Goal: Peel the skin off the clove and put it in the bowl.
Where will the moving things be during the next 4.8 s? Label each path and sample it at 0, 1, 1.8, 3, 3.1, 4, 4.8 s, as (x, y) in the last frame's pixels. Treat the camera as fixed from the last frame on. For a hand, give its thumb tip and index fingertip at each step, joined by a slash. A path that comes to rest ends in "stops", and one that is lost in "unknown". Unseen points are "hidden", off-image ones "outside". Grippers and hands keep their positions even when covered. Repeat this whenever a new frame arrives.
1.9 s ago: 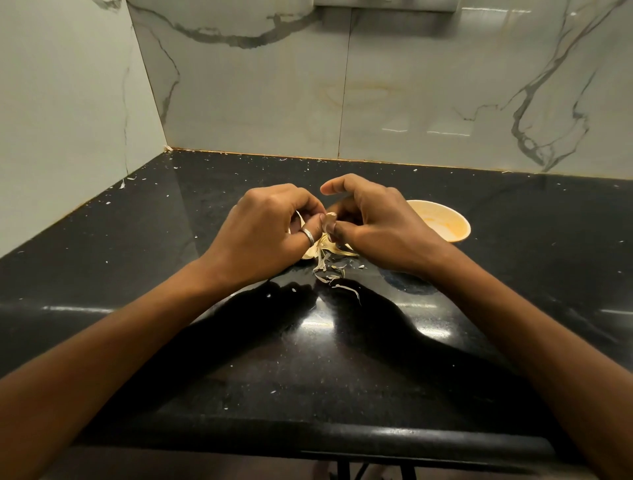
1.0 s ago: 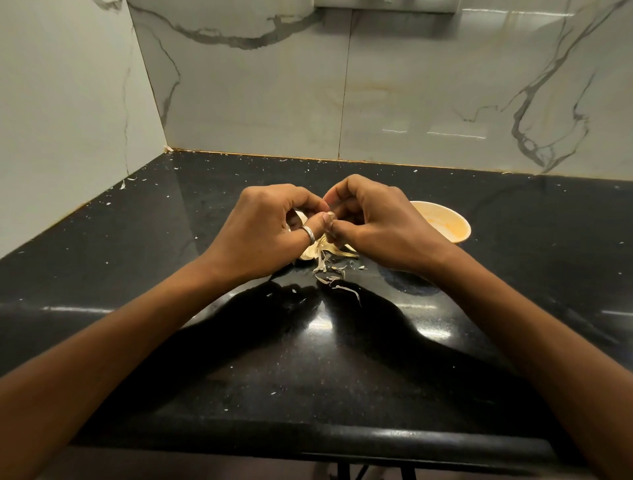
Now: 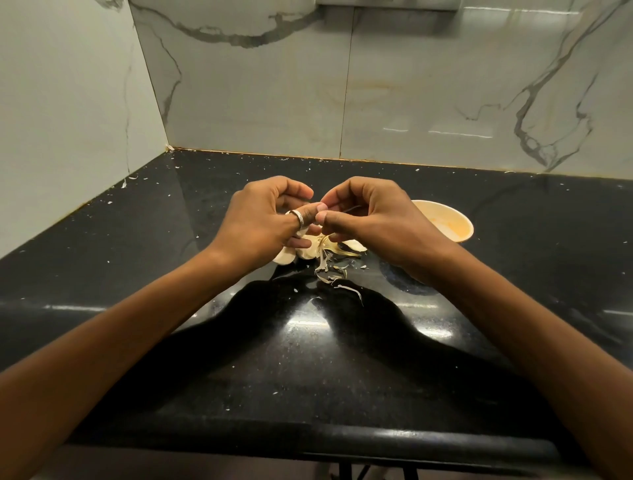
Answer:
left hand: (321, 211)/(313, 196) (318, 207)/(322, 197) (318, 221)/(324, 210) (322, 222)/(325, 210) (322, 219)/(324, 207) (315, 226)/(321, 218) (320, 221)/(324, 210)
right hand: (319, 219)/(323, 209) (320, 223)/(315, 213) (330, 206)/(321, 209) (335, 200)/(324, 207) (334, 200)/(324, 201) (330, 212)/(323, 212) (330, 202)/(322, 208)

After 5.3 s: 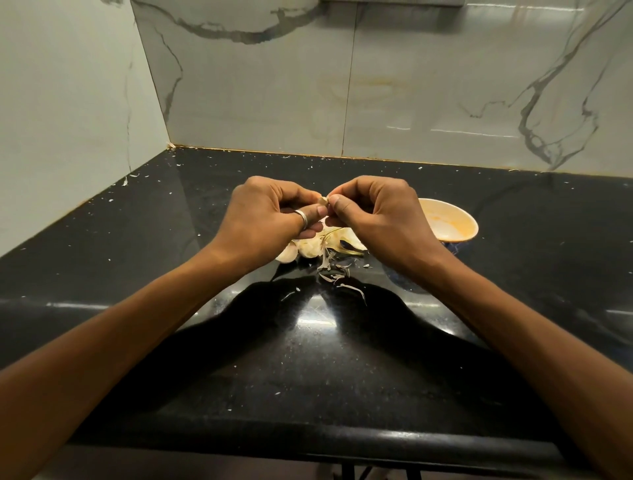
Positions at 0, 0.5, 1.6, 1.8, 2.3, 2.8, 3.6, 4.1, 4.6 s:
garlic clove: (322, 202) (326, 210) (328, 192) (320, 184) (296, 167) (320, 184) (328, 195) (322, 184) (325, 189)
left hand: (321, 213)/(323, 200) (324, 216)/(326, 205) (328, 201)/(332, 185) (319, 188)/(322, 172) (297, 167)/(298, 155) (320, 188)/(325, 174) (325, 197)/(332, 183) (319, 185)/(324, 170) (321, 192)/(326, 181)
right hand: (335, 199)/(329, 204) (339, 208)/(333, 214) (342, 194)/(335, 203) (341, 194)/(336, 204) (339, 205)/(334, 213) (344, 198)/(337, 202) (340, 189)/(338, 197) (343, 198)/(339, 206) (337, 199)/(329, 189)

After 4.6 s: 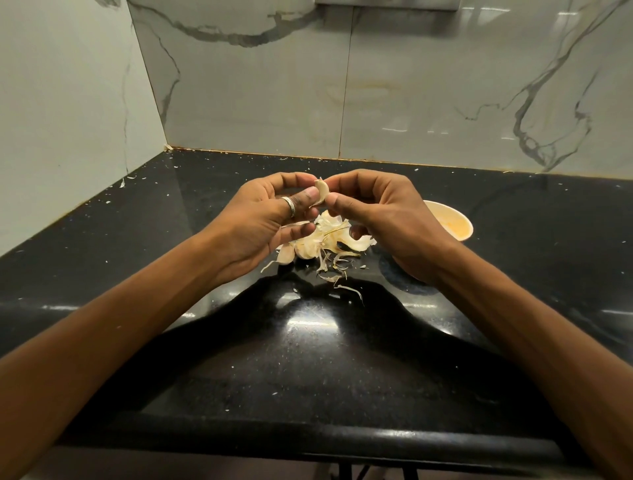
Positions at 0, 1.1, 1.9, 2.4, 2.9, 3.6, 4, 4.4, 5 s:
garlic clove: (321, 191) (325, 202) (323, 207) (322, 205) (323, 201) (335, 190) (331, 196) (325, 199) (321, 204)
left hand: (317, 193)/(322, 183) (317, 202)/(322, 200) (313, 207)/(318, 207) (312, 204)/(315, 209) (306, 200)/(314, 209) (286, 191)/(299, 200) (300, 197)/(305, 192) (321, 199)/(320, 197) (313, 200)/(314, 201)
right hand: (334, 200)/(325, 191) (322, 214)/(325, 202) (321, 218)/(322, 202) (318, 217)/(321, 203) (321, 214)/(322, 199) (338, 201)/(333, 183) (335, 205)/(327, 189) (327, 210)/(321, 193) (321, 214)/(315, 191)

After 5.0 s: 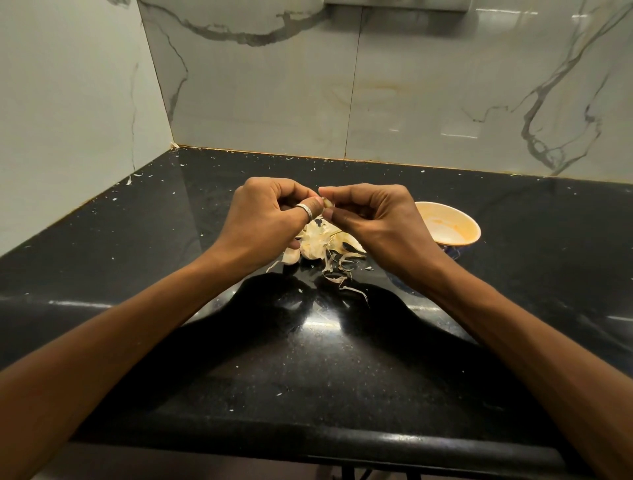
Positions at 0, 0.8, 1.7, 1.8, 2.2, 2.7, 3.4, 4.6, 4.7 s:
left hand: (319, 201)/(320, 202) (314, 203)/(317, 212) (319, 203)/(326, 191) (329, 205)/(332, 195) (325, 200)/(325, 196) (321, 207)/(317, 210) (311, 196)/(313, 198) (308, 204)/(308, 207) (307, 203)/(307, 207)
right hand: (327, 214)/(322, 191) (325, 217)/(317, 196) (329, 215)/(331, 192) (330, 217)/(332, 194) (330, 214)/(331, 204) (330, 222)/(327, 201) (336, 222)/(331, 191) (333, 224)/(327, 205) (333, 222)/(328, 203)

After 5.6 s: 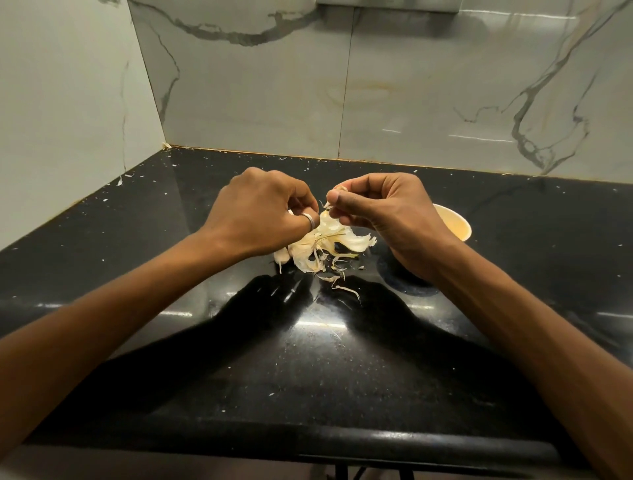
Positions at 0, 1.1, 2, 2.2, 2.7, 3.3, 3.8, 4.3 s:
garlic clove: (338, 194) (333, 199) (328, 197) (325, 199) (329, 209) (331, 213) stops
left hand: (318, 208)/(321, 209) (323, 205)/(316, 209) (321, 198)/(321, 194) (320, 192)/(318, 189) (319, 202)/(320, 198) (324, 209)/(322, 206) (328, 209)/(326, 210) (336, 215)/(327, 215)
right hand: (335, 199)/(336, 198) (331, 197)/(333, 205) (324, 213)/(332, 178) (325, 212)/(331, 176) (329, 209)/(327, 175) (327, 219)/(323, 170) (328, 212)/(331, 215) (333, 212)/(330, 207)

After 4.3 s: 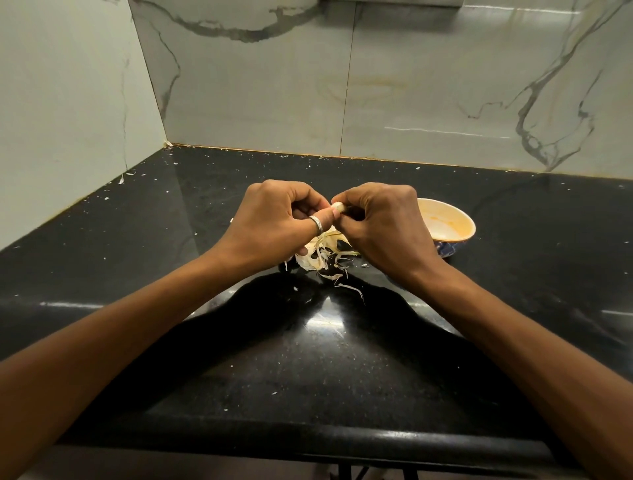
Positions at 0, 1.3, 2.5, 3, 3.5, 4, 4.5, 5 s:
garlic clove: (337, 208) (330, 207) (321, 200) (318, 210) (317, 223) (315, 226) (317, 226) (319, 218)
left hand: (338, 212)/(329, 212) (317, 201)/(324, 202) (327, 209)/(329, 191) (319, 217)/(330, 209) (314, 226)/(320, 233) (314, 227)/(318, 240) (315, 227)/(318, 242) (318, 221)/(327, 224)
right hand: (335, 209)/(332, 204) (324, 211)/(319, 211) (336, 200)/(327, 203) (334, 207)/(332, 210) (347, 228)/(327, 220) (342, 223)/(331, 224) (335, 228)/(333, 228) (342, 209)/(328, 211)

